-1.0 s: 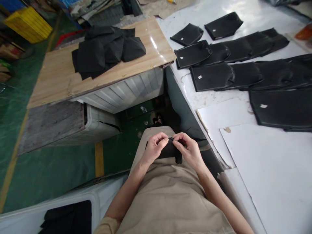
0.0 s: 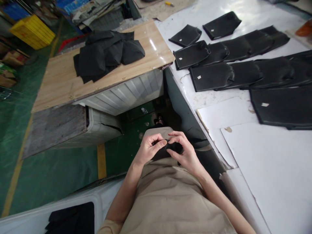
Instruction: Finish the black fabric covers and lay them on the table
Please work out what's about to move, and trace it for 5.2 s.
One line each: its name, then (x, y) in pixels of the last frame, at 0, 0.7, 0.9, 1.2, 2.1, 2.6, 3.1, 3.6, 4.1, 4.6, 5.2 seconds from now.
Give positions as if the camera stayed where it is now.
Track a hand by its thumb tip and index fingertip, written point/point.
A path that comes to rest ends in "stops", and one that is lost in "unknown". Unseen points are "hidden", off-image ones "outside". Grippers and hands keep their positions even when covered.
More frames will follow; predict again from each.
black fabric cover: (167, 150) (163, 144) (163, 145) (164, 144) (163, 145) (164, 145) (163, 145) (165, 144) (166, 145) (166, 148) (169, 149)
left hand: (167, 141)/(163, 148) (152, 134)/(150, 143) (152, 134)/(150, 143) (151, 135)/(150, 143) (149, 135)/(152, 137) (162, 137)/(160, 143) (160, 137)/(159, 143) (161, 137)/(159, 143) (164, 137)/(162, 143) (168, 138)/(166, 143) (167, 141)/(165, 145)
right hand: (168, 150)/(169, 145) (179, 142)/(179, 146) (179, 140)/(182, 147) (179, 138)/(182, 145) (178, 135)/(181, 141) (166, 147)/(169, 136) (172, 143)/(171, 139) (173, 144)/(171, 142) (173, 140)/(174, 142) (168, 145)/(171, 147) (170, 145)/(172, 143)

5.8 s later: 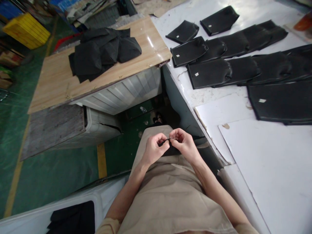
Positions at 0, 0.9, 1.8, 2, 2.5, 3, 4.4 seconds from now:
black fabric cover: (170, 149) (169, 149) (169, 149) (168, 149) (162, 149) (161, 147) (168, 143)
left hand: (168, 141)/(167, 145) (170, 142)/(168, 144) (172, 146)/(164, 148) (173, 147)/(164, 148) (159, 140)/(153, 148) (151, 137)/(149, 144) (146, 131)/(145, 139)
right hand: (170, 140)/(171, 137) (171, 141)/(172, 142) (171, 141)/(175, 144) (171, 142)/(176, 144) (170, 144)/(176, 147) (170, 141)/(177, 145) (190, 125)/(191, 135)

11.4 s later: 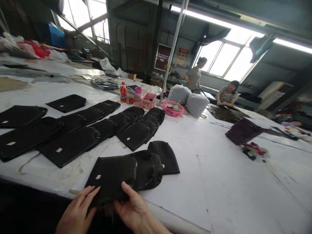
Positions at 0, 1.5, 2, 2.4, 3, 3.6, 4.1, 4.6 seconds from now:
black fabric cover: (112, 177) (96, 171) (66, 170) outside outside outside outside outside
stack of black fabric covers: (147, 168) (138, 164) stops
left hand: (93, 201)/(99, 188) (67, 197)/(82, 184) (2, 200)/(20, 186) outside outside outside outside outside
right hand: (121, 183)/(124, 181) (123, 183)/(123, 182) (128, 181)/(130, 179) (100, 203)/(98, 202) outside outside outside outside

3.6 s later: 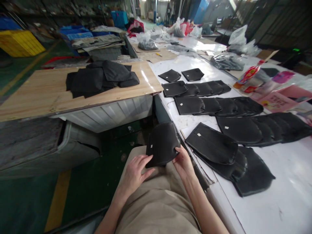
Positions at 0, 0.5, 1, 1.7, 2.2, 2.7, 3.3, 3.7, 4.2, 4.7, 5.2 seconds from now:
black fabric cover: (163, 144) (160, 145) (158, 153) (147, 157) (150, 160) (152, 164) (155, 163) (156, 158) stops
left hand: (152, 167)/(152, 157) (159, 159)/(159, 159) (148, 150)/(146, 147) (145, 153)/(145, 152) (148, 155)/(146, 151) (148, 157)/(150, 156) (144, 158)/(146, 161) (141, 150)/(143, 150) (137, 147)/(135, 155) stops
right hand: (174, 148)/(174, 144) (177, 146)/(175, 146) (177, 154)/(179, 154) (147, 172)/(156, 149) (163, 159)/(165, 146) (160, 159)/(166, 159) (175, 149)/(176, 151) (175, 148)/(178, 150) (174, 153)/(177, 156) (175, 150)/(178, 154) (175, 150)/(179, 156)

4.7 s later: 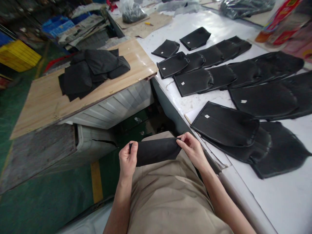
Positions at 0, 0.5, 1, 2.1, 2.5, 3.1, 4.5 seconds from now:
black fabric cover: (156, 151) (156, 151) (156, 152) (163, 151) (164, 151) (164, 153) (168, 154)
left hand: (136, 143)/(137, 151) (135, 143)/(136, 150) (134, 142)/(137, 143) (160, 143)/(162, 146) (162, 143)/(163, 146) (165, 142)/(165, 147) (169, 144)/(168, 148)
right hand: (177, 140)/(183, 143) (177, 140)/(183, 145) (176, 141)/(182, 147) (168, 153)/(175, 146) (169, 148)/(175, 145) (169, 148)/(174, 147) (171, 145)/(172, 139)

